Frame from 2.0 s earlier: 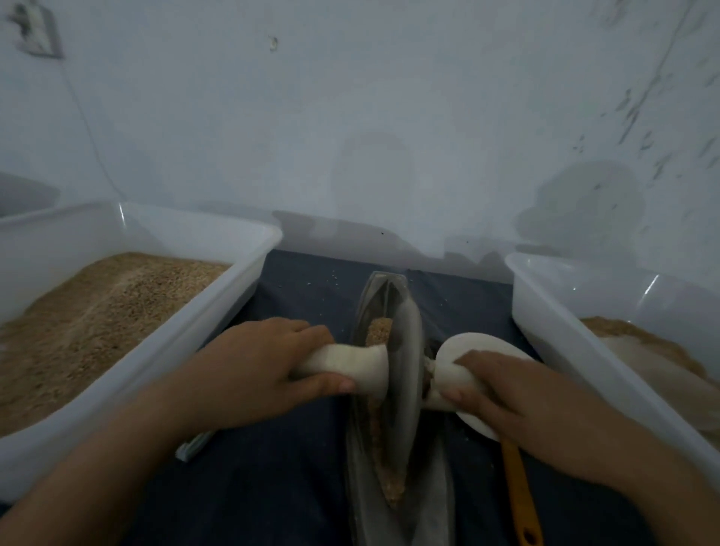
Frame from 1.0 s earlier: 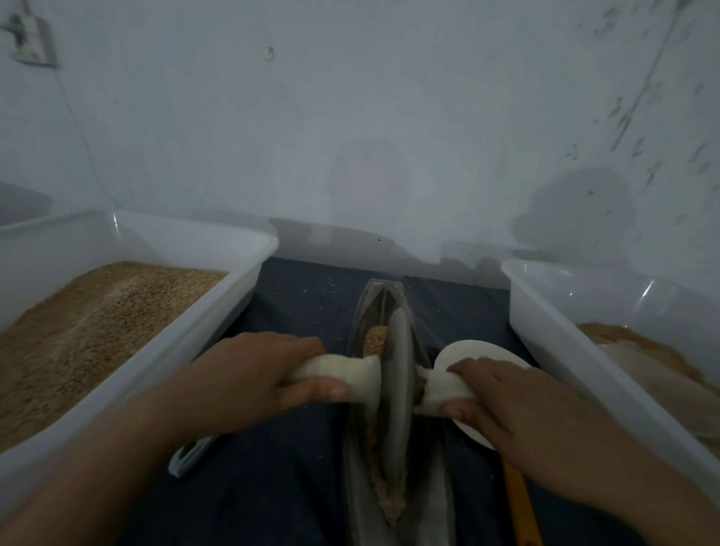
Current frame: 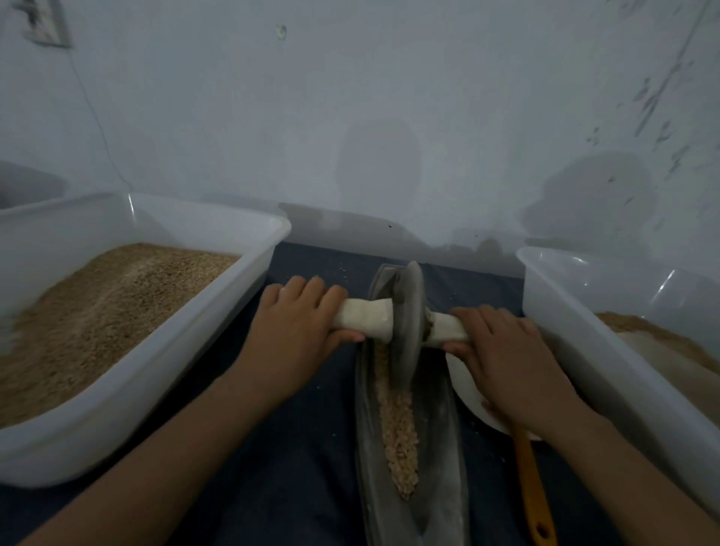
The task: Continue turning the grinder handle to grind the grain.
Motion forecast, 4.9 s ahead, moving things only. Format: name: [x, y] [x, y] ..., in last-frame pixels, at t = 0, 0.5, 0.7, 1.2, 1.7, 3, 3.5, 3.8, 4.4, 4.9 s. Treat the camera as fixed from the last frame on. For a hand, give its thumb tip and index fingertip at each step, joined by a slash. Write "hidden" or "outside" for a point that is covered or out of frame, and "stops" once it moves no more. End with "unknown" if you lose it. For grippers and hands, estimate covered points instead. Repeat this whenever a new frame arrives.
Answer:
metal grinding wheel with white-wrapped handles: [409, 324] [408, 376] [406, 333] [414, 383] [411, 340] [405, 352] [403, 338] [400, 358] [401, 361] [406, 319]
left hand: [366, 334]/[340, 300] [351, 378]/[323, 373] [366, 349]/[341, 310] [356, 386]/[330, 370] [368, 349]/[339, 320] [363, 355]/[334, 344] [365, 343]/[334, 324] [357, 351]/[329, 355] [358, 356]/[329, 356] [370, 324]/[335, 304]
right hand: [443, 342]/[447, 319] [483, 407]/[445, 374] [445, 347]/[441, 324] [492, 416]/[474, 399] [451, 363]/[442, 329] [447, 359]/[441, 339] [433, 347]/[441, 342] [441, 366]/[468, 370] [440, 372]/[468, 375] [440, 327]/[440, 306]

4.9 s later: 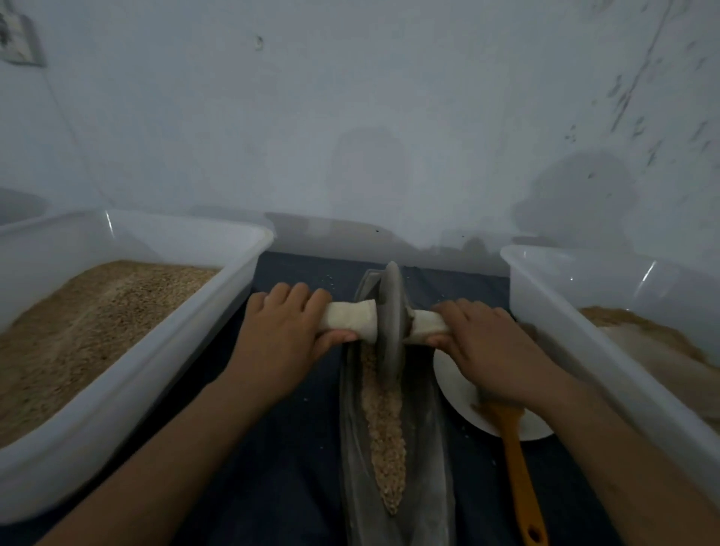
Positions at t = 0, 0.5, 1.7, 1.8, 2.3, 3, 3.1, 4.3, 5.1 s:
metal grinding wheel with white-wrapped handles: [391, 324] [395, 375] [393, 334] [393, 350] [390, 340] [394, 371] [389, 347] [394, 351] [394, 341]
left hand: [354, 332]/[319, 313] [344, 370]/[313, 376] [353, 344]/[323, 323] [350, 359]/[326, 338] [356, 348]/[323, 329] [346, 357]/[311, 367] [351, 356]/[325, 335] [343, 353]/[330, 339] [350, 352]/[332, 327]
right hand: [426, 331]/[426, 310] [436, 380]/[450, 390] [416, 351]/[438, 346] [416, 373]/[448, 367] [413, 356]/[439, 354] [424, 381]/[451, 390] [415, 359]/[444, 362] [416, 372]/[448, 368] [417, 365]/[446, 358]

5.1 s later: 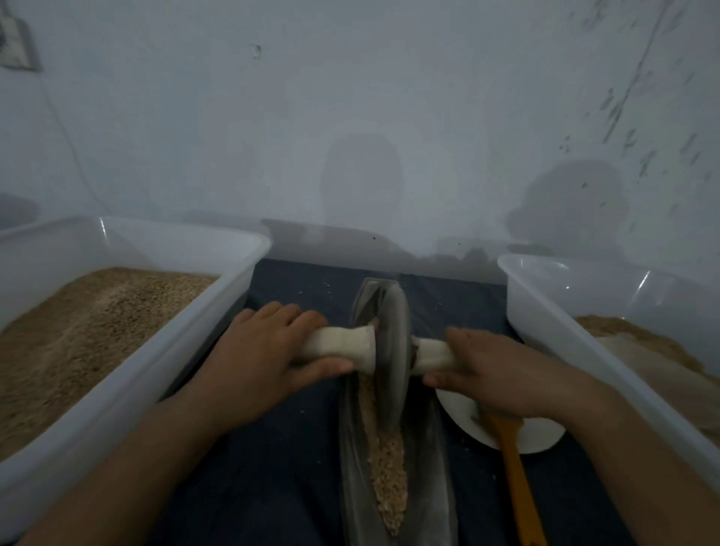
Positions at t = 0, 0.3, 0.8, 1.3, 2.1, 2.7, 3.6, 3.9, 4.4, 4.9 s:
metal grinding wheel with white-wrapped handles: [393, 352] [400, 401] [395, 349] [388, 360] [391, 357] [391, 397] [389, 376] [392, 336] [393, 397] [390, 362]
left hand: [348, 365]/[330, 337] [350, 397]/[311, 389] [350, 360]/[333, 334] [346, 364]/[324, 357] [348, 361]/[327, 342] [331, 397]/[317, 393] [336, 378]/[320, 378] [351, 346]/[321, 323] [335, 396]/[317, 394] [345, 371]/[330, 347]
right hand: [415, 376]/[445, 369] [443, 422]/[448, 410] [421, 369]/[430, 353] [419, 373]/[440, 375] [419, 365]/[439, 371] [429, 412]/[453, 416] [419, 387]/[441, 389] [416, 347]/[423, 323] [427, 416]/[456, 416] [416, 379]/[431, 370]

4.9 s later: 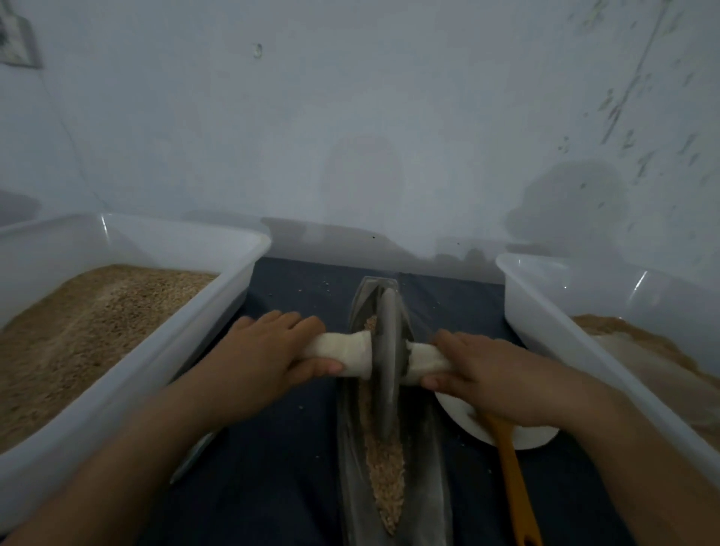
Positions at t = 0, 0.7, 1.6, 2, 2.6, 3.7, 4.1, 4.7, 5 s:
metal grinding wheel with white-wrapped handles: [388, 359] [392, 339] [390, 347] [391, 388] [389, 384] [388, 384] [390, 347] [386, 347] [389, 354]
left hand: [344, 366]/[329, 343] [350, 347]/[327, 320] [350, 357]/[329, 332] [334, 389]/[324, 385] [335, 385]/[328, 376] [335, 384]/[319, 388] [349, 361]/[332, 328] [350, 357]/[328, 329] [346, 365]/[334, 335]
right hand: [413, 376]/[429, 367] [415, 351]/[409, 320] [413, 361]/[415, 332] [426, 401]/[425, 379] [422, 409]/[425, 387] [422, 403]/[413, 377] [414, 365]/[420, 340] [414, 358]/[418, 343] [415, 376]/[415, 354]

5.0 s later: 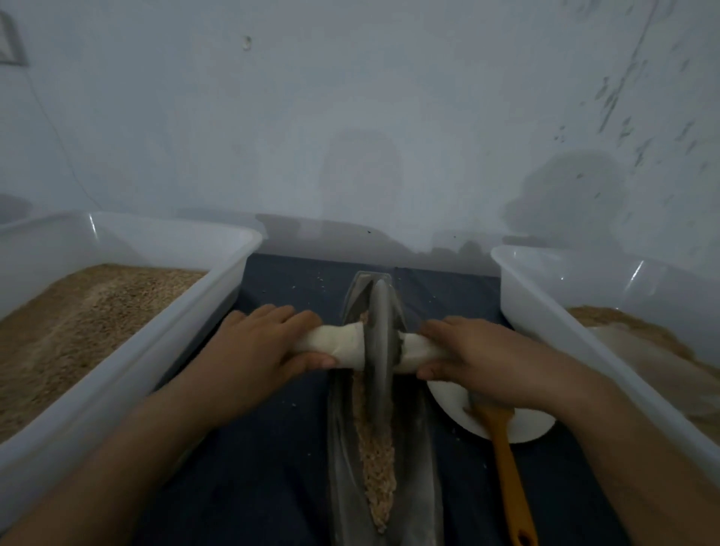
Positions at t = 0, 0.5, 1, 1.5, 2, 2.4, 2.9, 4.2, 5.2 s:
metal grinding wheel with white-wrapped handles: [381, 349] [382, 359] [382, 384] [377, 326] [381, 403] [380, 326] [381, 392] [380, 346] [376, 396]
left hand: [336, 361]/[326, 331] [333, 366]/[327, 347] [327, 383]/[324, 373] [337, 341]/[313, 318] [318, 399]/[320, 394] [342, 340]/[319, 312] [322, 389]/[326, 384] [332, 365]/[328, 328] [316, 390]/[318, 389]
right hand: [408, 371]/[408, 349] [412, 375]/[414, 365] [418, 412]/[425, 389] [406, 334]/[402, 299] [417, 424]/[451, 421] [405, 337]/[410, 315] [414, 410]/[444, 406] [404, 358]/[420, 348] [410, 415]/[431, 394]

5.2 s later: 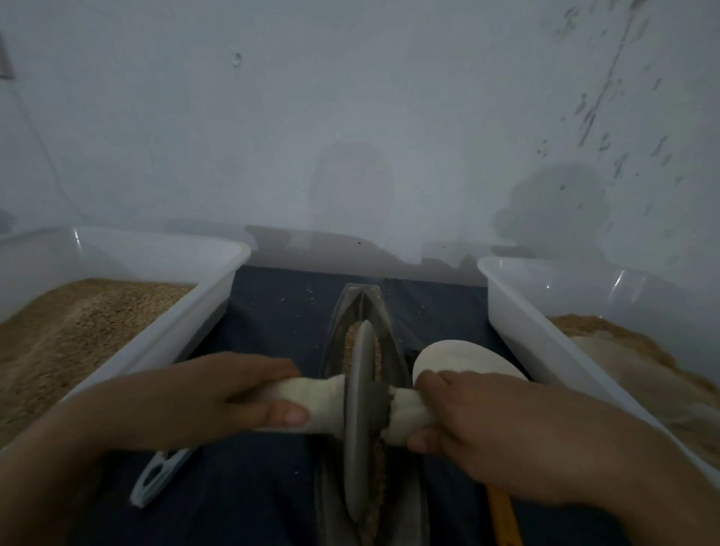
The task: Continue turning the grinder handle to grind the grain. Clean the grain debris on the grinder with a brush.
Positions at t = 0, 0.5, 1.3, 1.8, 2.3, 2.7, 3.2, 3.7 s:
metal grinding wheel with white-wrapped handles: [362, 412] [367, 348] [369, 338] [366, 338] [361, 339] [362, 339] [361, 339] [362, 348]
orange-handled brush: [497, 495] [497, 495] [497, 495] [493, 442] [486, 360] [390, 402] [385, 389] [500, 253]
left hand: [301, 408]/[304, 406] [329, 369]/[312, 326] [325, 340]/[314, 314] [322, 342]/[311, 315] [317, 348]/[305, 321] [318, 348]/[306, 321] [316, 350]/[305, 321] [318, 359]/[311, 329]
right hand: [396, 431]/[417, 409] [392, 358]/[396, 340] [392, 352]/[392, 301] unknown

